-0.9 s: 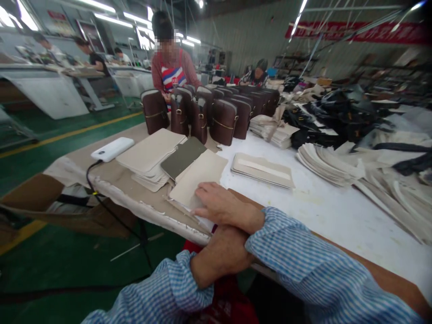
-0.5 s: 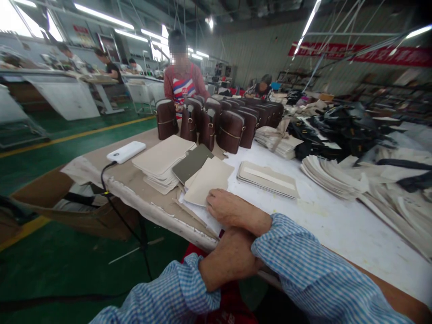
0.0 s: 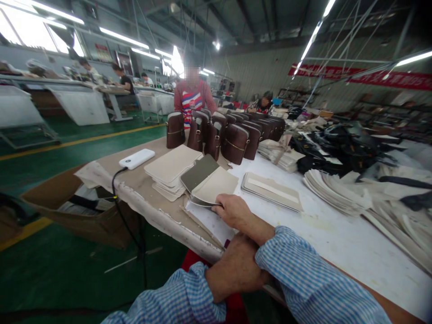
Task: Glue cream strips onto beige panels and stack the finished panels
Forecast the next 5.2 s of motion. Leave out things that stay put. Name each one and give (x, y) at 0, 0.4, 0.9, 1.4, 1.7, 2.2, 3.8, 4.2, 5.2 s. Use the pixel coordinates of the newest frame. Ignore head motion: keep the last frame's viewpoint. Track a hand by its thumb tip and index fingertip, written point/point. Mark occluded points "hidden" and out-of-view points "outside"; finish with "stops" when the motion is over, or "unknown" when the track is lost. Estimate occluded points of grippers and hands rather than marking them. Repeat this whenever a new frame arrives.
beige panel with olive-green reverse side: (215, 186) (215, 189) (227, 180) (300, 154) (295, 224) (310, 273) (304, 258) stops
right hand: (215, 208)/(218, 210) (215, 206)/(218, 212) (234, 186)/(233, 191) (354, 173)/(352, 174) (363, 250)/(349, 245) (367, 300)/(352, 294) outside outside unknown

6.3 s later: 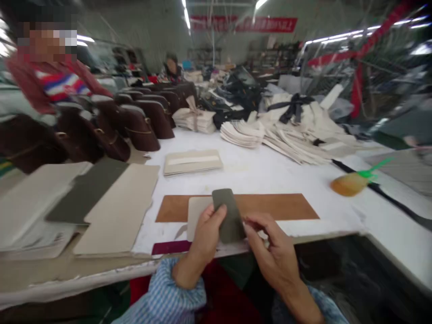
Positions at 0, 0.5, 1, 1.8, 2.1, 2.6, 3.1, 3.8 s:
left hand: (232, 207)/(233, 208) (235, 209)/(236, 209) (236, 210)/(235, 212) (238, 212)/(238, 213) (237, 211)/(238, 213) (235, 214)/(235, 222) (236, 216)/(233, 226) (237, 211)/(239, 216)
right hand: (251, 232)/(246, 224) (243, 223)/(242, 211) (239, 220)/(238, 218) (243, 213)/(243, 221) (243, 211)/(243, 219) (242, 214)/(242, 224) (240, 216)/(242, 222) (264, 284)/(264, 294)

